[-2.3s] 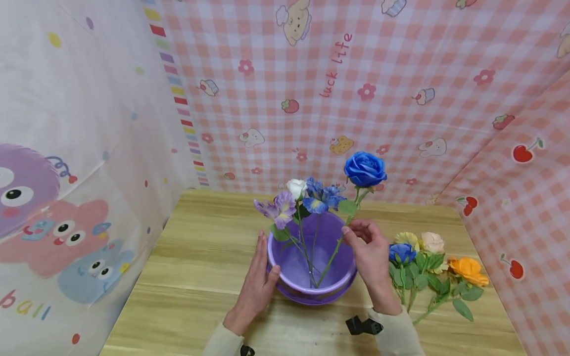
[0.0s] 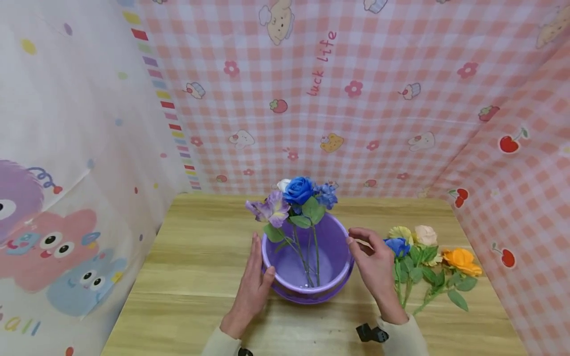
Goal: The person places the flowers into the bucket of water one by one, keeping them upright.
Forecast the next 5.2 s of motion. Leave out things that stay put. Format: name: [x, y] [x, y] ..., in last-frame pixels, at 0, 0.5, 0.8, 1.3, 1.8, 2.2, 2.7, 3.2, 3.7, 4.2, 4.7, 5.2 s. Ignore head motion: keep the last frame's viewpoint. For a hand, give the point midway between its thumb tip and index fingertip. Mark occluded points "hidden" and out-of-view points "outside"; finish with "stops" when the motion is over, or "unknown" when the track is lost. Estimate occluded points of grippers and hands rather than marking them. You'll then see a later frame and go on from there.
blue rose: [397, 247] [397, 247] [397, 247] [397, 247] [393, 249] [387, 248] [385, 245] [382, 241] stops
right hand: [345, 232] [388, 243] [396, 254] [398, 271] [398, 279] [393, 278] [385, 275] [397, 273] [412, 285] [402, 286] [392, 278] [395, 274]

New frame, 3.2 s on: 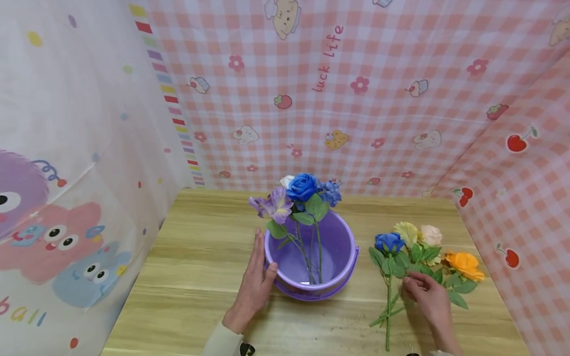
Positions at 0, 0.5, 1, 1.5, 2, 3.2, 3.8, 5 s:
yellow iris: [406, 233] [406, 233] [406, 233] [406, 233] [405, 229] [424, 202] [436, 184] [404, 161]
right hand: [400, 271] [415, 284] [404, 284] [395, 277] [397, 273] [401, 249] [407, 237] [365, 221]

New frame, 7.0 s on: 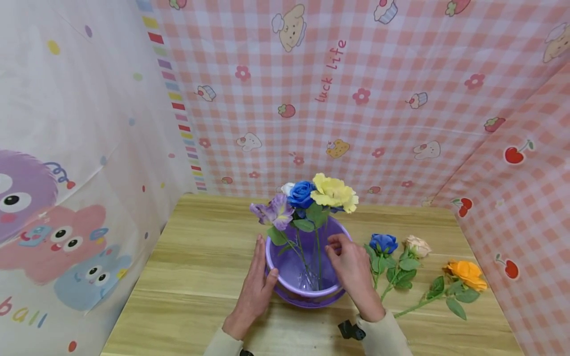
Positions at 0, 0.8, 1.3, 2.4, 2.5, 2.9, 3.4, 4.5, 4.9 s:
yellow iris: [334, 194] [349, 212] stops
blue rose: [383, 243] [383, 243] [383, 243] [383, 243] [383, 243] [384, 244] [384, 243] [402, 233] [414, 225]
right hand: [324, 241] [349, 244] [378, 246] [375, 269] [374, 271] [370, 274] [369, 274] [379, 267] [384, 261]

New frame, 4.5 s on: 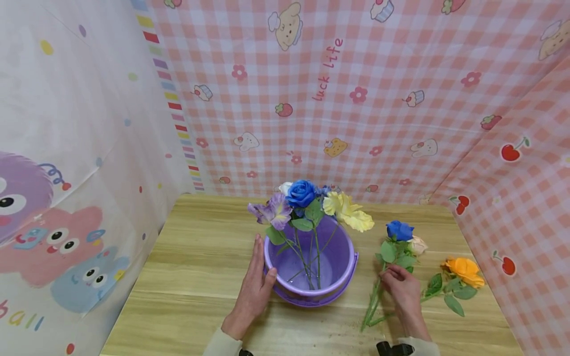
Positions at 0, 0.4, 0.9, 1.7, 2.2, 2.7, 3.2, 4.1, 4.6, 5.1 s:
blue rose: [400, 231] [412, 223] [428, 213] [444, 194] [440, 182] [407, 176] [369, 180] [339, 193] [327, 211] [327, 211]
right hand: [377, 265] [382, 259] [389, 251] [394, 236] [385, 226] [360, 224] [336, 229] [321, 236] [329, 236] [349, 237]

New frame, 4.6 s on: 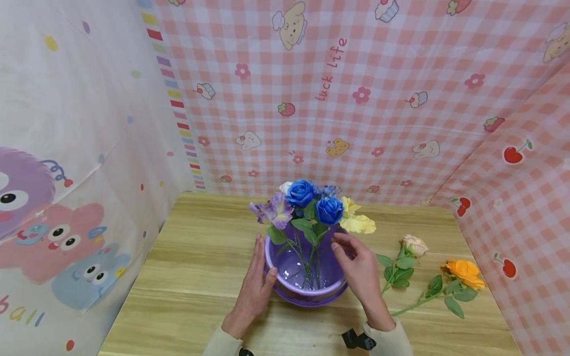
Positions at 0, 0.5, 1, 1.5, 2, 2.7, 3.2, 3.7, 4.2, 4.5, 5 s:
pale peach rose: [414, 245] [414, 245] [414, 245] [414, 245] [414, 245] [414, 245] [414, 245] [417, 241] [417, 240] [413, 236] [401, 233]
right hand: [330, 236] [350, 238] [383, 242] [396, 248] [395, 257] [394, 266] [386, 274] stops

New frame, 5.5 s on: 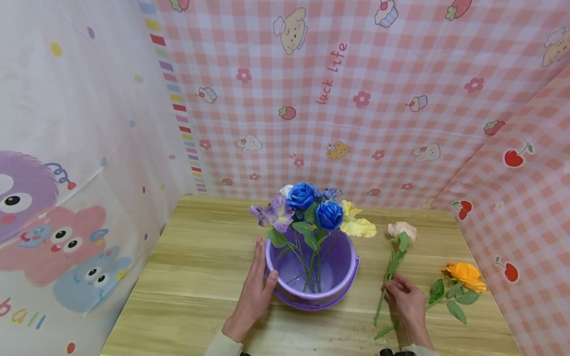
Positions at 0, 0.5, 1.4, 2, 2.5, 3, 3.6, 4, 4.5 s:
pale peach rose: [403, 231] [412, 212] [418, 173] [405, 154] [354, 161] [303, 186] [273, 201] [264, 206] [247, 215]
left hand: [269, 252] [269, 252] [269, 252] [269, 252] [269, 252] [269, 254] [270, 262] [271, 269] [270, 275]
right hand: [384, 274] [386, 262] [381, 243] [363, 237] [336, 240] [316, 253] [307, 256] [305, 256] [298, 257]

